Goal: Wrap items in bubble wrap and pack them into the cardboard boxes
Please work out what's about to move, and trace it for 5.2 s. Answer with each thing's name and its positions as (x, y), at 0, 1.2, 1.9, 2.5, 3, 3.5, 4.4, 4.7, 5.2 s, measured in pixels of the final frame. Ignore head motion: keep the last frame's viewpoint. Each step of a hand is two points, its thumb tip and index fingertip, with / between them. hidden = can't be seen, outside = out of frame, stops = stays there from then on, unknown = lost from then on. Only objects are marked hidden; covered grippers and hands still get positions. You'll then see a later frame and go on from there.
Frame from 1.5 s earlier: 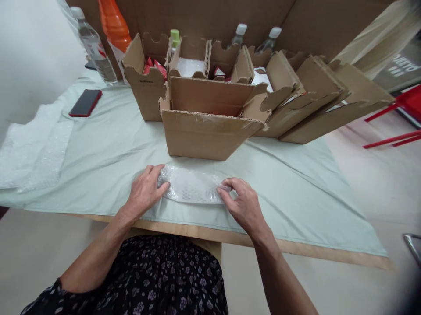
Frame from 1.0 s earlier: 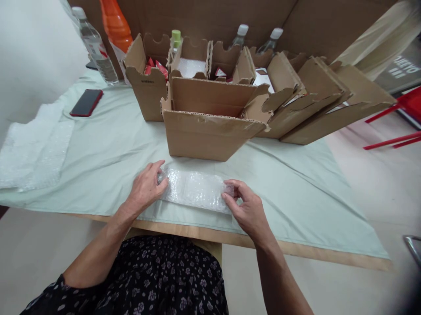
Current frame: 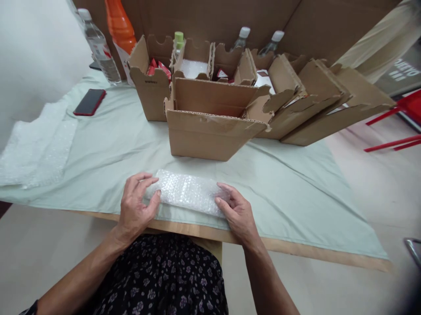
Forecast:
bubble wrap sheet: (188, 192) (183, 193) (159, 184) (152, 178) (153, 174) (150, 173) (154, 173) stops
left hand: (157, 189)/(159, 181) (169, 193)/(169, 185) (152, 177)/(152, 164) (136, 187)/(136, 171) (148, 204)/(153, 199) (149, 196)/(152, 199) (145, 189)/(149, 178) (146, 185)/(152, 177) (149, 194)/(152, 185)
right hand: (217, 197)/(215, 186) (205, 219)/(199, 200) (175, 208)/(165, 206) (170, 200)/(164, 197) (165, 200)/(160, 201) (164, 198)/(161, 196) (166, 193)/(164, 188) (165, 198)/(160, 189) (166, 196)/(160, 193)

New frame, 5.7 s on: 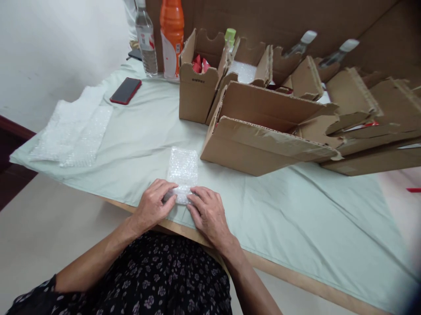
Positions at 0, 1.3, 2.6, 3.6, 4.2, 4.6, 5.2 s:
bubble wrap sheet: (182, 177) (182, 174) (182, 168) (197, 188) (259, 179) (355, 105) (267, 138)
left hand: (173, 193)/(179, 188) (175, 192)/(178, 191) (174, 176)/(176, 171) (195, 191)/(203, 178) (240, 180)/(261, 151) (238, 140)/(257, 138) (239, 139)/(253, 139)
right hand: (189, 203)/(184, 198) (192, 194)/(188, 192) (190, 186)/(185, 181) (205, 187)/(200, 172) (275, 184)/(266, 179) (373, 100)/(361, 105) (276, 135)/(281, 141)

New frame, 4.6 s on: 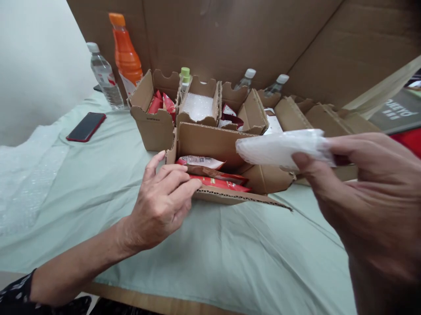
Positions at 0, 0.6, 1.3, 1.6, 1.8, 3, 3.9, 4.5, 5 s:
bubble wrap sheet: (283, 149) (228, 166) (233, 165) (220, 182) (209, 157) (215, 221) (150, 186) (120, 121) hidden
open cardboard box with snack packets: (224, 170) (224, 170) (218, 174) (191, 194) (173, 171) (196, 221) (122, 178) (109, 130) (119, 109)
left hand: (187, 187)/(204, 184) (188, 186)/(202, 184) (188, 183)/(179, 150) (149, 213)/(153, 192) unknown
right hand: (294, 148)/(288, 148) (235, 164)/(241, 169) (243, 196)/(241, 178) (224, 231)/(227, 197) (220, 207)/(225, 173) (227, 268)/(242, 240) (153, 210)/(156, 194) (141, 188)/(144, 165) (145, 186)/(140, 172)

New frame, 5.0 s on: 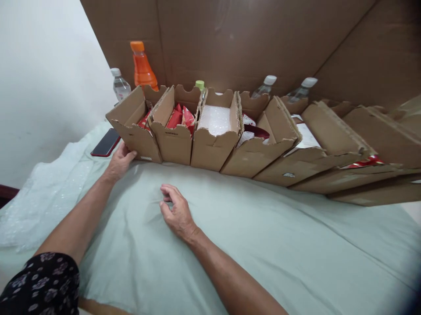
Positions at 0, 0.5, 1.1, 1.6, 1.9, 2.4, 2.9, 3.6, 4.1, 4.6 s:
small bubble wrap roll: hidden hidden hidden hidden hidden hidden hidden (303, 256) (227, 241) (214, 252)
left hand: (138, 152)/(136, 141) (148, 167)/(134, 153) (177, 220)/(177, 202) (298, 275)/(295, 243) (324, 297)/(314, 256) (325, 294)/(313, 252) (324, 293)/(313, 252) (325, 285)/(298, 246) (224, 237)/(222, 219) (200, 234)/(211, 226)
right hand: (162, 204)/(157, 189) (161, 202)/(154, 200) (198, 261)/(191, 265) outside/(404, 310) outside unknown

